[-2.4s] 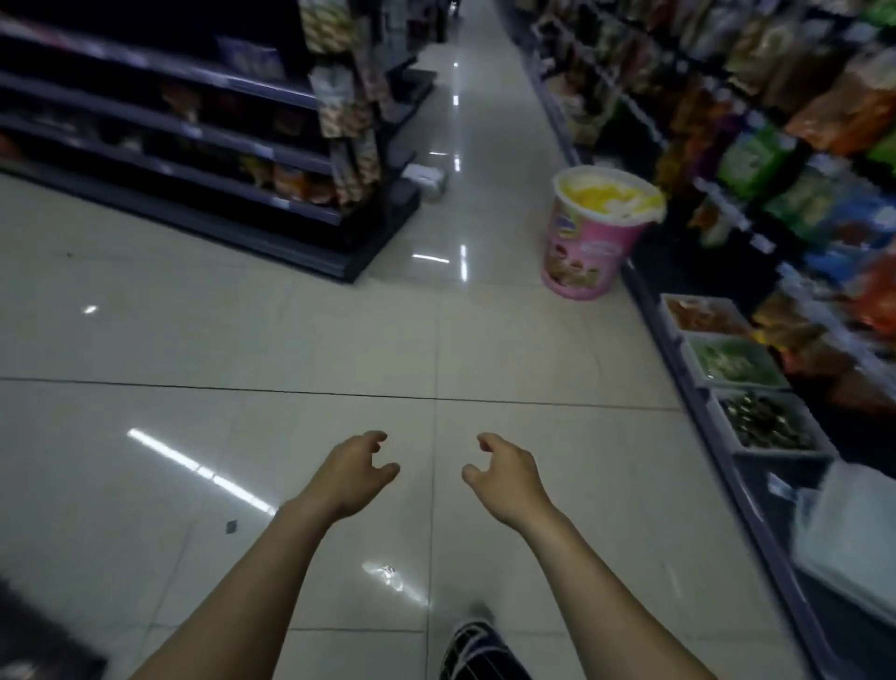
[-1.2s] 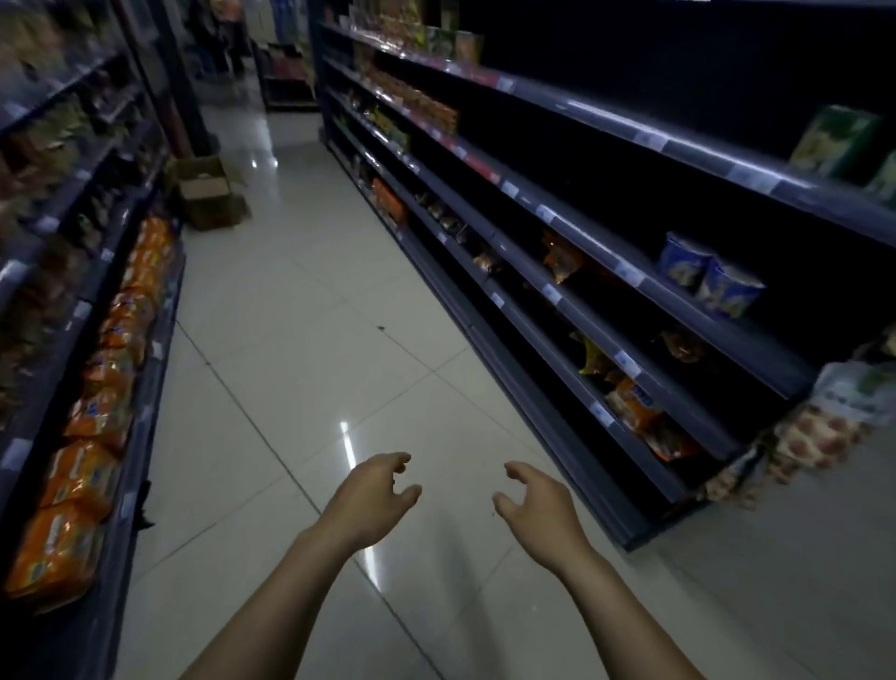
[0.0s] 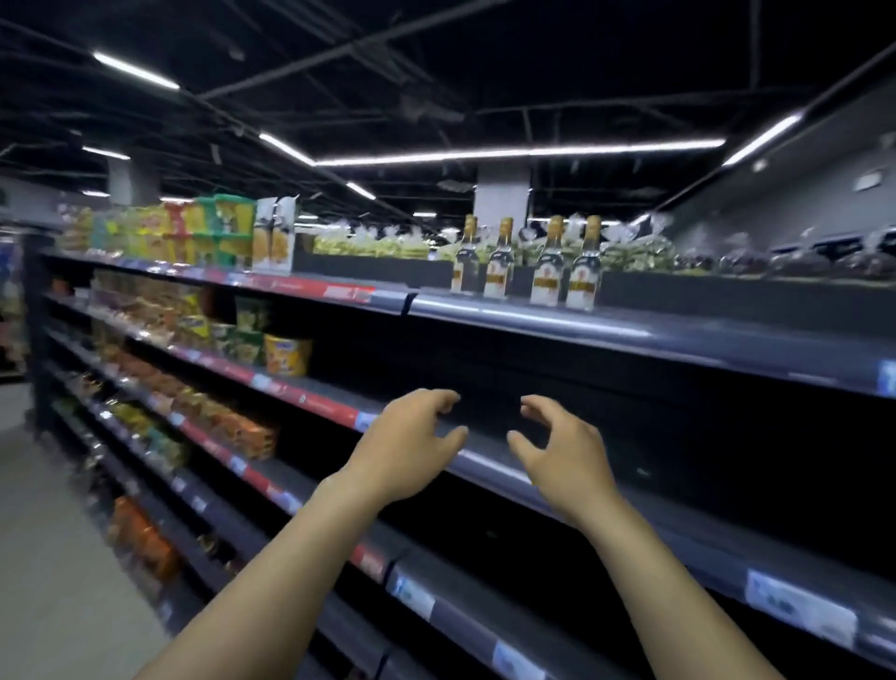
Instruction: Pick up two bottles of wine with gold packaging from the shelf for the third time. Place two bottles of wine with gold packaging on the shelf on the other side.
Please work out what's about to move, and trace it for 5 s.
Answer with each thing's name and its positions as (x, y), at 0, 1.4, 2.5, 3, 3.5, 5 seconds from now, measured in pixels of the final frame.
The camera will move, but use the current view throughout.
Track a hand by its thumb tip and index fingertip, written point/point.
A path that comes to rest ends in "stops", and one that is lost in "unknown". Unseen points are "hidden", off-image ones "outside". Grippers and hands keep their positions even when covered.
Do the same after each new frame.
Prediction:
small clear liquor bottle with gold cap: (549, 264) (550, 246) hidden hidden hidden hidden
left hand: (463, 429)/(453, 394) (574, 223)/(563, 240) unknown
right hand: (509, 434)/(520, 399) (584, 231)/(595, 236) unknown

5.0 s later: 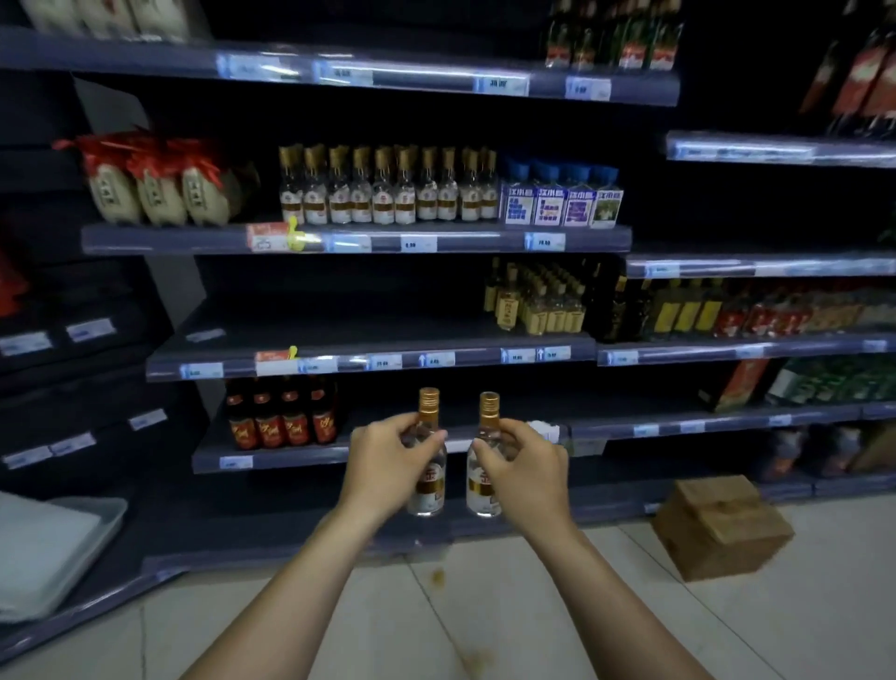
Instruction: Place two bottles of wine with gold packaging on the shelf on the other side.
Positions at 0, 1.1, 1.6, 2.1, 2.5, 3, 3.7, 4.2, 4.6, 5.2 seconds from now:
small clear liquor bottle with gold cap: (427, 457) (441, 182) (441, 186) (436, 189) (433, 188) (434, 188) hidden hidden hidden hidden
small clear liquor bottle with gold cap: (486, 458) (465, 185) (459, 190) (454, 192) (448, 193) (452, 189) hidden hidden hidden hidden
left hand: (445, 434)/(443, 436) (449, 169)/(441, 168) (446, 176)/(427, 168) (440, 219)/(424, 207) (433, 213)/(415, 200) (391, 292)/(379, 280) outside unknown
right hand: (476, 443)/(482, 433) (461, 171)/(470, 167) (452, 181)/(460, 176) (450, 207)/(456, 195) (443, 208)/(451, 196) (402, 274)/(399, 263) outside unknown

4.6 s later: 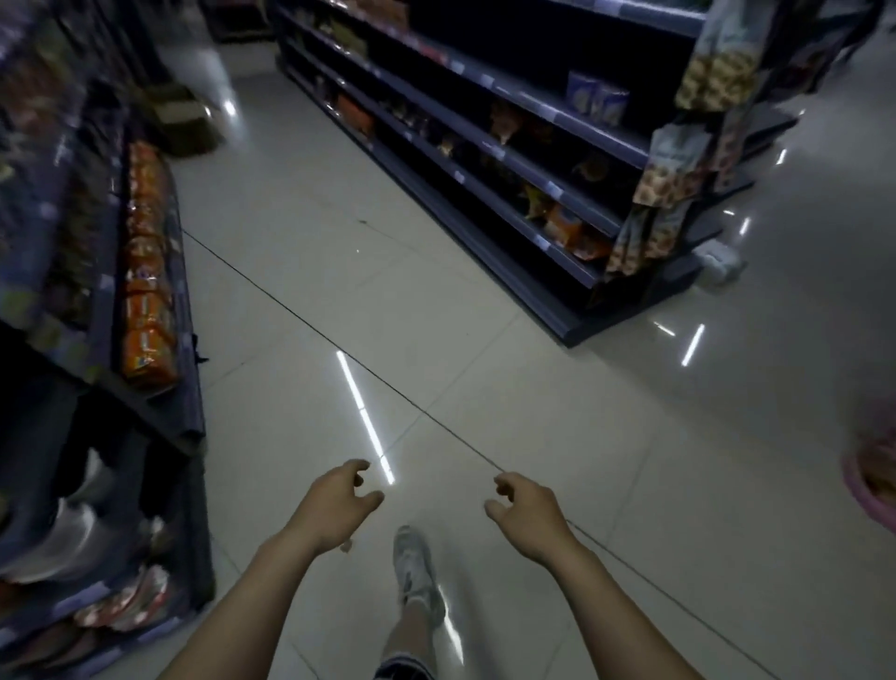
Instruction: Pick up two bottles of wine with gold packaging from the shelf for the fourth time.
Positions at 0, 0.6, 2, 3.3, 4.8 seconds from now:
left hand: (382, 494)/(368, 466) (414, 221)/(406, 216) outside outside outside
right hand: (486, 508)/(495, 486) (468, 230)/(474, 229) outside outside outside

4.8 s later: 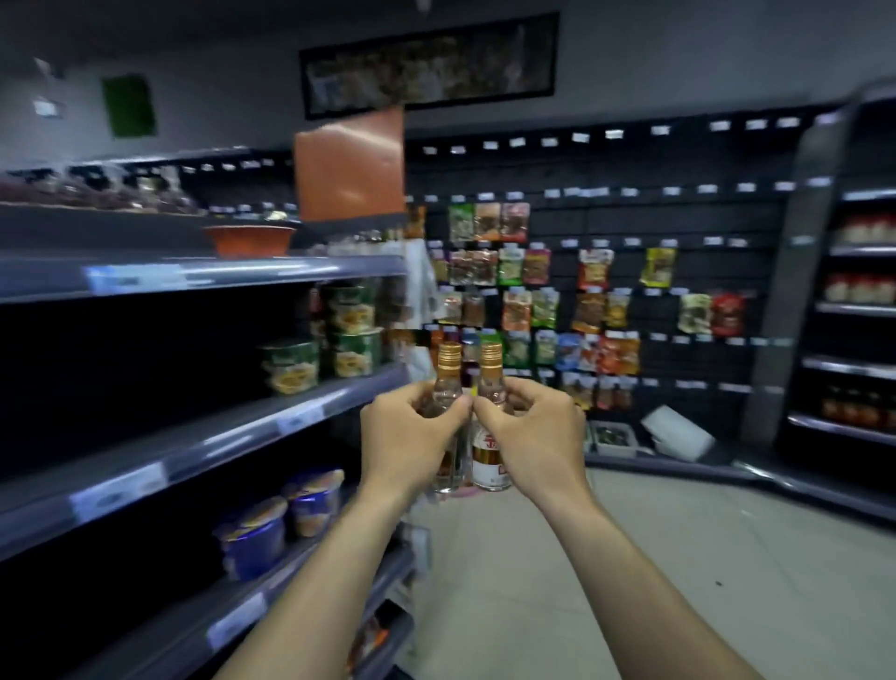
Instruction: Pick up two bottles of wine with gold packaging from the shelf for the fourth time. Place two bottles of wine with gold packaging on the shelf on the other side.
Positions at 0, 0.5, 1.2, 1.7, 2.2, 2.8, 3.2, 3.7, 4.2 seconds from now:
small clear liquor bottle with gold cap: (448, 423) (656, 436) (811, 418) outside outside outside outside outside outside
small clear liquor bottle with gold cap: (490, 421) (708, 455) (878, 432) outside outside outside outside outside outside
left hand: (470, 396)/(463, 396) (673, 424)/(667, 422) (829, 408)/(822, 407) outside outside outside outside outside outside
right hand: (474, 397)/(479, 400) (697, 436)/(701, 437) (865, 416)/(872, 410) outside outside outside outside outside outside

